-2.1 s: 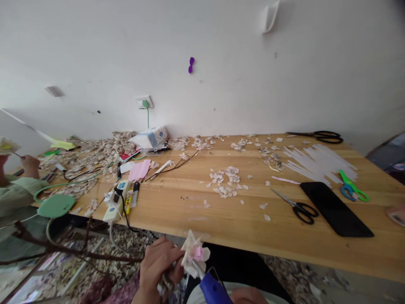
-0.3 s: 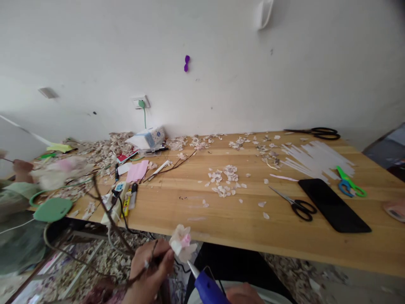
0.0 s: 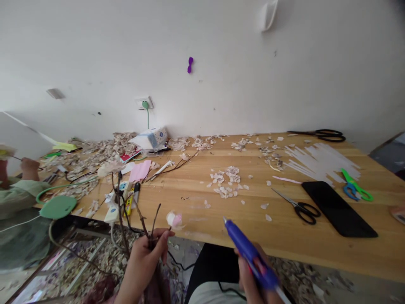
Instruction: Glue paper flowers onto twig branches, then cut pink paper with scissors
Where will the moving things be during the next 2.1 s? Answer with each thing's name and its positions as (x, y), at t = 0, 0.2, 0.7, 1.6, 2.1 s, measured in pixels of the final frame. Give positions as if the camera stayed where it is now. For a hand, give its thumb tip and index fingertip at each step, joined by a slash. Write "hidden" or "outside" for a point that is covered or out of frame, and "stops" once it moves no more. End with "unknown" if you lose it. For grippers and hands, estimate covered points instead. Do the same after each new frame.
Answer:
twig branch with paper flowers: (136, 232) (130, 233) (114, 255) (120, 256) (142, 246)
blue hot glue gun: (248, 252) (220, 221) (180, 194) (179, 200) (179, 202)
left hand: (169, 232)/(172, 236) (161, 230)/(163, 233) (151, 250)/(149, 266) (164, 250)/(160, 269) (181, 252)/(182, 266)
right hand: (237, 247)/(235, 242) (216, 227)/(215, 223) (180, 200)/(184, 195) (176, 212)/(180, 201) (217, 192)/(213, 193)

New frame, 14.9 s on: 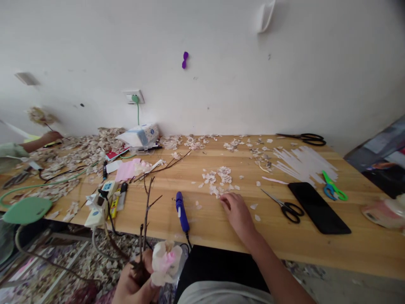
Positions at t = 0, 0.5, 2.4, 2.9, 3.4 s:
twig branch with paper flowers: hidden (147, 251) (159, 262) (161, 263) (171, 263)
right hand: (226, 200)/(221, 201) (240, 216)/(236, 211) unknown

